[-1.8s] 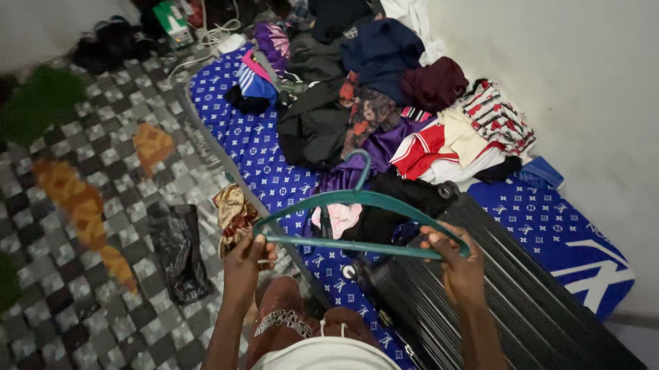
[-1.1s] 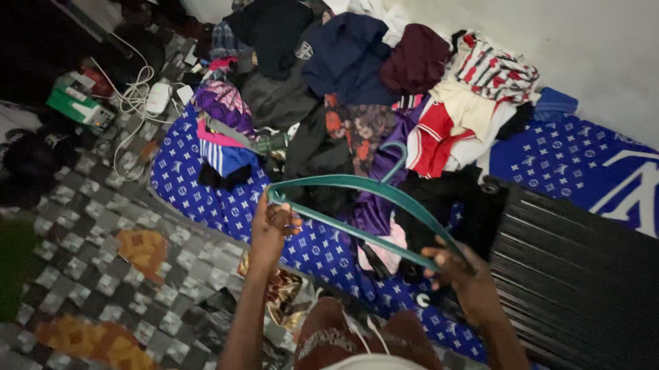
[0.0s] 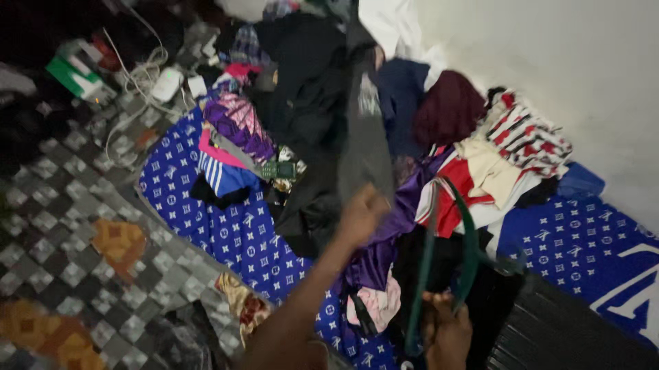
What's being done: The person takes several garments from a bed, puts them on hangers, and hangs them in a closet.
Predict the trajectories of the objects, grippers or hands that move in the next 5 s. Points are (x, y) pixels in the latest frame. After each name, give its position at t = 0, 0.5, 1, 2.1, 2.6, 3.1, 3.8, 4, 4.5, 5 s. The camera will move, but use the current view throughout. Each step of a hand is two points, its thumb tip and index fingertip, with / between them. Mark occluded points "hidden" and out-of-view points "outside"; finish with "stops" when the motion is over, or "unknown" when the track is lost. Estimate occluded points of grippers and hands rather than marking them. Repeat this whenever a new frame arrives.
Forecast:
teal plastic hanger: (448, 257) (442, 247) (435, 234) outside outside outside outside outside outside outside
dark gray FOOTBALL hoodie: (364, 134) (378, 284) (377, 300) outside outside outside outside outside outside outside
left hand: (382, 202)/(372, 202) outside (316, 280)/(330, 272) outside outside outside outside outside outside (413, 353)/(401, 335)
right hand: (439, 292)/(439, 292) (401, 273)/(386, 263) (434, 345)/(427, 292) outside outside outside outside outside outside outside

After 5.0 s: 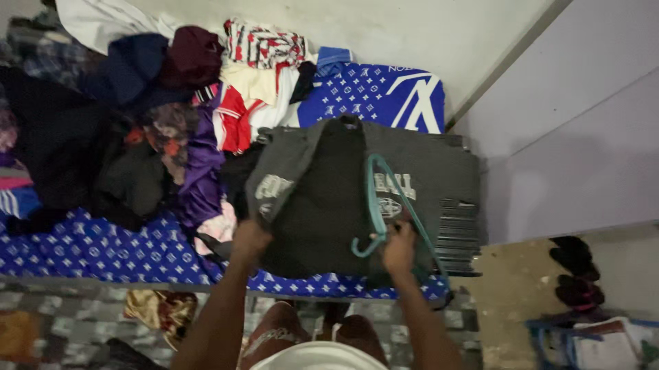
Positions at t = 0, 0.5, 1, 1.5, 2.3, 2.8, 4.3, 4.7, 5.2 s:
teal plastic hanger: (393, 211) (383, 241) (349, 218) (342, 207) (343, 201) (328, 198) (365, 151) (371, 169) (361, 173)
dark gray FOOTBALL hoodie: (340, 200) (337, 216) (379, 212) (359, 212) (350, 221) (347, 224) (343, 210) (354, 211) (345, 223)
left hand: (267, 234)/(257, 229) (271, 259)/(262, 248) (351, 177)/(350, 171) (332, 164)/(335, 159) (319, 159)/(317, 152) (331, 182)/(333, 174) (315, 152)/(310, 151) (350, 100)/(327, 74) (306, 196)/(290, 175)
right hand: (379, 240)/(388, 227) (373, 270)/(380, 266) (336, 220)/(345, 211) (332, 193)/(340, 193) (357, 177)/(357, 179) (349, 176)/(344, 174) (355, 165)/(357, 157) (360, 185)/(361, 173) (388, 218)/(375, 211)

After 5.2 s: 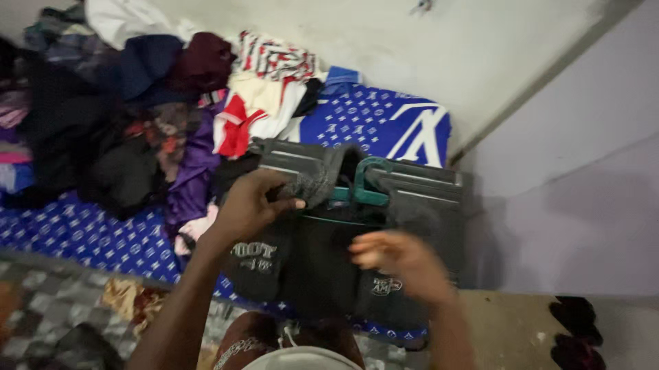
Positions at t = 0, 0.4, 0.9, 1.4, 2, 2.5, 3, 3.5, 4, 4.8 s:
teal plastic hanger: (358, 195) (381, 233) (376, 357) outside outside outside outside hidden hidden hidden
dark gray FOOTBALL hoodie: (335, 242) (326, 324) outside outside outside outside outside hidden hidden hidden
left hand: (302, 209)/(291, 186) (287, 243)/(274, 198) outside/(258, 341) outside outside outside outside outside unknown
right hand: (378, 244)/(368, 235) (436, 275)/(440, 259) outside outside outside outside outside outside outside outside

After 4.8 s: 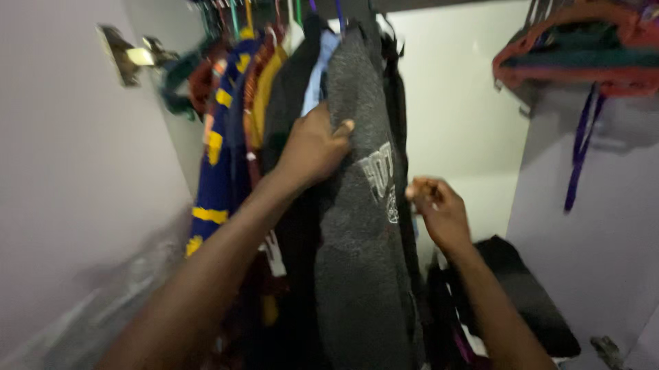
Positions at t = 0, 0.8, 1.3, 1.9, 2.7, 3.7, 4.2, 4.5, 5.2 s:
dark gray FOOTBALL hoodie: (362, 206) (332, 199) (382, 205) (314, 214) (213, 325) hidden hidden hidden hidden
left hand: (350, 121)/(336, 110) (332, 220)/(265, 159) (379, 171)/(367, 102) (322, 232)/(309, 161) outside unknown
right hand: (410, 195)/(416, 185) (384, 229)/(384, 219) (359, 120)/(374, 82) (290, 150)/(300, 116) outside unknown

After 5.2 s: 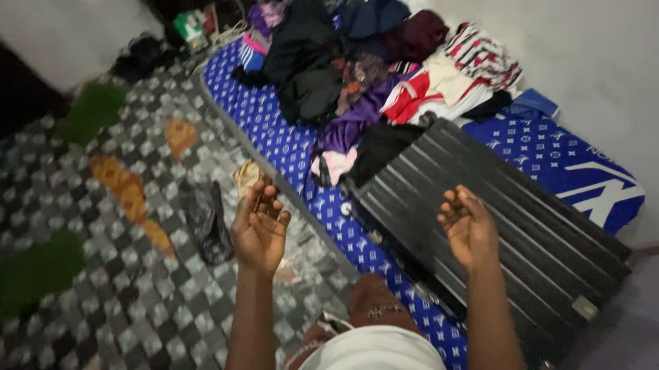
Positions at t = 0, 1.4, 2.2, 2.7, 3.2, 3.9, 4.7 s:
red Lakers 23 jersey: (412, 98) (393, 101) (368, 35) (286, 94) (210, 145) (263, 202) (342, 263)
left hand: (245, 195)/(259, 186) (376, 117)/(371, 124) (348, 40)/(370, 31) outside (156, 35)/(187, 58) (205, 115)/(215, 124) (289, 188)/(300, 179)
right hand: (465, 195)/(460, 189) (404, 160)/(419, 141) (332, 121)/(357, 99) (336, 153)/(338, 146) (298, 185)/(329, 165) (354, 271)/(365, 261) (446, 343)/(459, 339)

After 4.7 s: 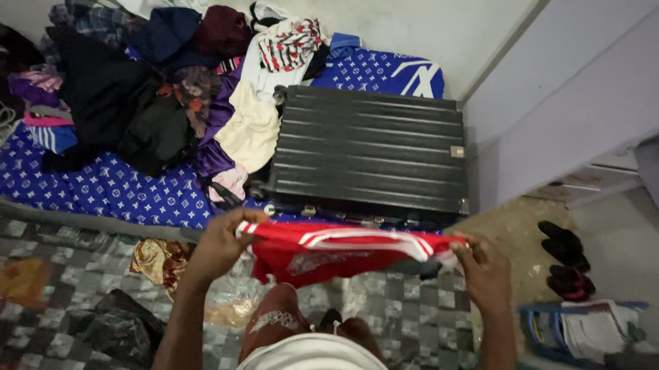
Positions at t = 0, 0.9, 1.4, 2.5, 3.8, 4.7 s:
red Lakers 23 jersey: (350, 252) (353, 158) (359, 158) (368, 166) (374, 168) (376, 191)
left hand: (264, 230)/(264, 216) (298, 143)/(286, 137) (271, 156)/(269, 157) (275, 187)/(272, 195) (290, 235)/(286, 236) (274, 259)/(285, 259)
right hand: (453, 244)/(456, 234) (409, 177)/(426, 169) (442, 170)/(445, 174) (450, 204)/(459, 215) (444, 252)/(450, 250) (480, 280)/(468, 272)

